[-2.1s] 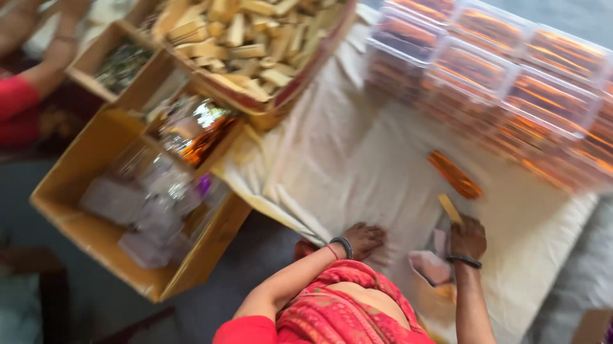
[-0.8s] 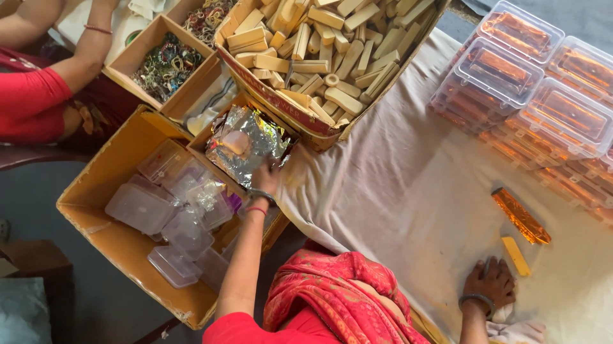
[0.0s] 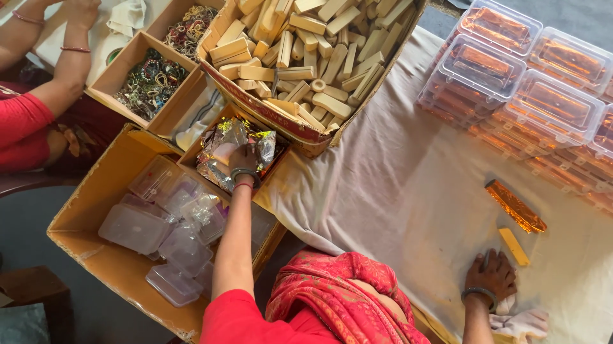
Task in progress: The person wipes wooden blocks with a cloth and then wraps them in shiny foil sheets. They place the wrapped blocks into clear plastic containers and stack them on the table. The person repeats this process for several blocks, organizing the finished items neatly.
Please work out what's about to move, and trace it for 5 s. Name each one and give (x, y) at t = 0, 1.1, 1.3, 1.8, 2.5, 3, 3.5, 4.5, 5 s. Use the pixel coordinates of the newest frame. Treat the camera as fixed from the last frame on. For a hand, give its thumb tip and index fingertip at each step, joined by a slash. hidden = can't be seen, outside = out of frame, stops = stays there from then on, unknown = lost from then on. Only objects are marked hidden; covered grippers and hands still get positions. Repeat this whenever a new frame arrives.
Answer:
small wooden block: (514, 247) (514, 247) (514, 247) (514, 247) (514, 247) (514, 247) (501, 235) (441, 225) (436, 227)
silver and orange foil sheet: (235, 153) (416, 196) (424, 209) (434, 221) (429, 227) (431, 232) (433, 240) stops
left hand: (249, 143)/(251, 146) (420, 217)/(426, 205) (430, 239)/(436, 230) (432, 247)/(438, 224) (416, 242)/(421, 227) (434, 276)/(443, 236) (434, 286)/(450, 251) stops
right hand: (480, 255)/(491, 251) (480, 261)/(494, 253) (469, 262)/(485, 253) (441, 267)/(447, 247) (450, 284)/(442, 271) (499, 273)/(505, 261) (500, 248)/(509, 234) (446, 234)/(449, 220) (455, 223)/(454, 217)

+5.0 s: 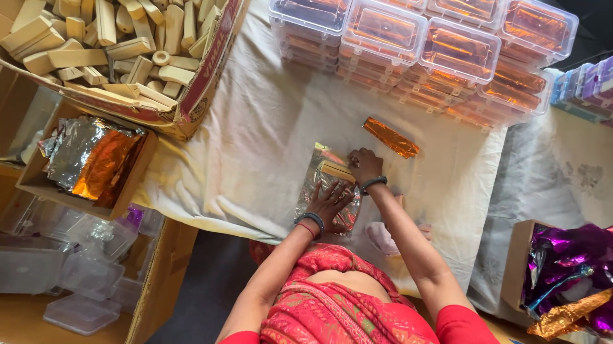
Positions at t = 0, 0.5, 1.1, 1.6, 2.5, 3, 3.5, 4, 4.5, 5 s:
silver and orange foil sheet: (330, 188) (326, 194) (328, 196) (330, 199) (332, 199) (334, 179) (334, 172) (331, 179) (334, 171) (332, 172)
left hand: (345, 231)/(353, 193) (347, 228)/(352, 195) (313, 171)/(317, 167) (331, 165)/(330, 166) (327, 174)/(332, 166) (339, 204)/(345, 188) (343, 185)/(340, 171) (341, 206)/(344, 180) (320, 157)/(318, 163) (335, 195)/(338, 190)
right hand: (351, 163)/(350, 158) (351, 186)/(344, 177) (347, 189)/(345, 174) (345, 190)/(345, 176) (345, 178)/(350, 170) (352, 173)/(355, 161) stops

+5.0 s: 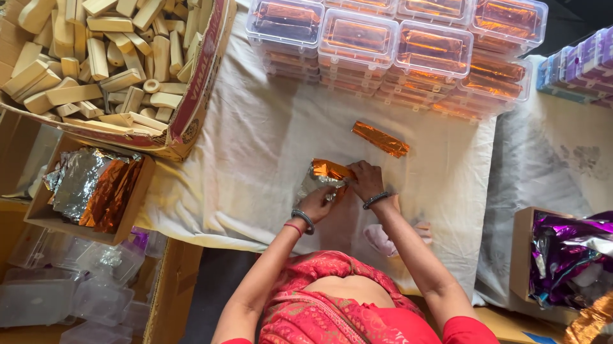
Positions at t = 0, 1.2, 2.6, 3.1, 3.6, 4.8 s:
left hand: (331, 202)/(335, 196) (320, 163)/(321, 167) (338, 217)/(343, 209) (347, 198)/(340, 193) (316, 159)/(314, 157) (329, 160)/(329, 168)
right hand: (344, 179)/(348, 168) (343, 181)/(346, 170) (339, 170)/(337, 162) (337, 170)/(338, 155) (338, 170)/(336, 156) (341, 174)/(343, 165)

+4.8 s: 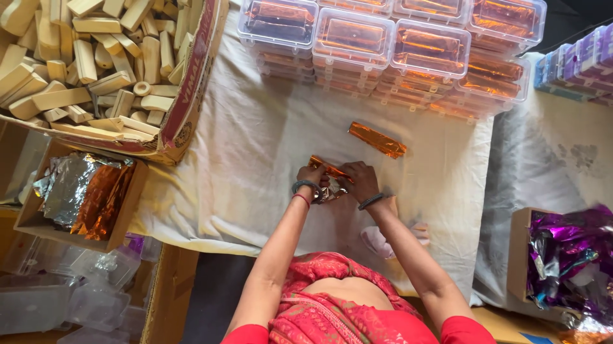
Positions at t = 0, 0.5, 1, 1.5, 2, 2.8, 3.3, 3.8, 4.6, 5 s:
left hand: (326, 164)/(326, 172) (331, 208)/(324, 202) (336, 209)/(336, 196) (352, 211)/(354, 202) (336, 186)/(329, 168) (348, 241)/(356, 216) (350, 246)/(361, 215) (361, 238)/(370, 210) stops
right hand: (338, 179)/(340, 169) (340, 177)/(340, 170) (341, 178)/(342, 170) (344, 175)/(343, 166) (345, 176)/(345, 167) (343, 183)/(342, 174) (345, 180)/(344, 168) (357, 172)/(356, 160) (352, 183)/(348, 173) (353, 178)/(354, 169)

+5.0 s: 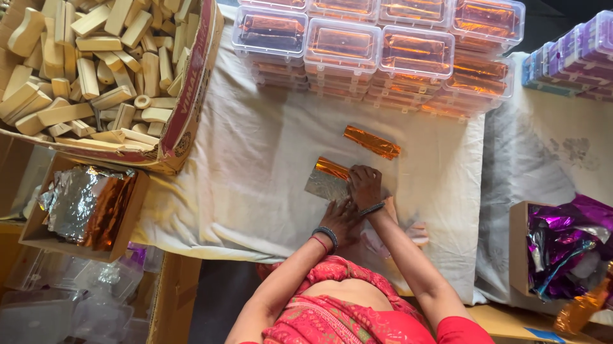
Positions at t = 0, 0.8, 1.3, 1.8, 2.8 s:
silver and orange foil sheet: (332, 180) (331, 184) (329, 188) (329, 190) (368, 155)
left hand: (356, 241)/(365, 211) (355, 240)/(360, 214) (351, 242)/(357, 220) (349, 246)/(356, 226) (348, 256)/(356, 233)
right hand: (348, 180)/(348, 171) (345, 190)/(344, 182) (341, 198)/(340, 183) (342, 201)/(339, 188) (378, 167)/(379, 154)

